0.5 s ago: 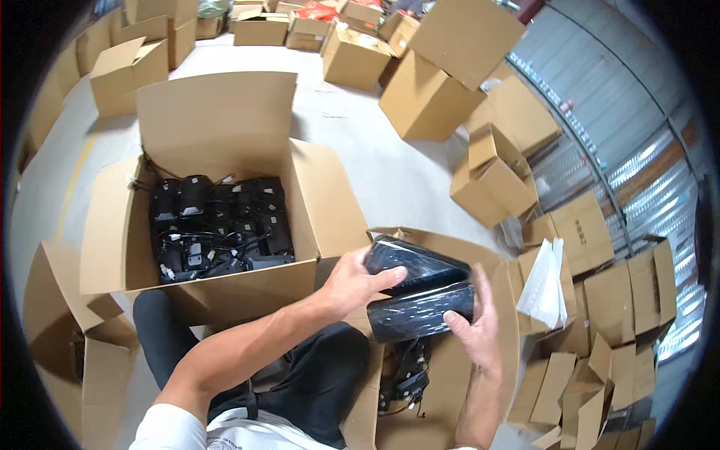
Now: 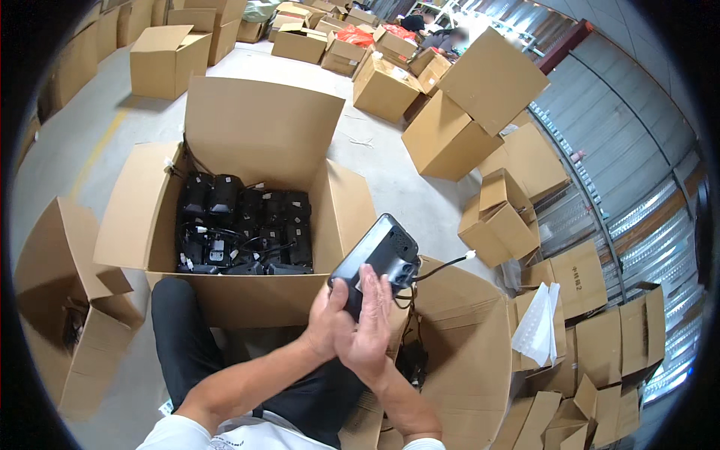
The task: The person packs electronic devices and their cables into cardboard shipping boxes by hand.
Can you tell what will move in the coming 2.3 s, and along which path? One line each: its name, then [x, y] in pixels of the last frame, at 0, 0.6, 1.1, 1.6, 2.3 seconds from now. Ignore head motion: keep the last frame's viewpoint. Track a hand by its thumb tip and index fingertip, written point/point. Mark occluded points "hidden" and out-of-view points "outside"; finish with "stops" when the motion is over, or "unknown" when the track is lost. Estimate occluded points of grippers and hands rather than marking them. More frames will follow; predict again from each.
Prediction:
pair of black display devices with cables: [376, 265] [357, 273] [304, 276] [311, 282] [408, 185]
left hand: [341, 277]/[355, 269] [314, 262]/[332, 256] [289, 283]/[295, 260] [284, 288]/[262, 243] [353, 269]/[359, 232]
right hand: [340, 309]/[372, 272] [387, 271]/[384, 266] [304, 325]/[324, 287] [353, 252]/[345, 251] [451, 166]/[437, 165]

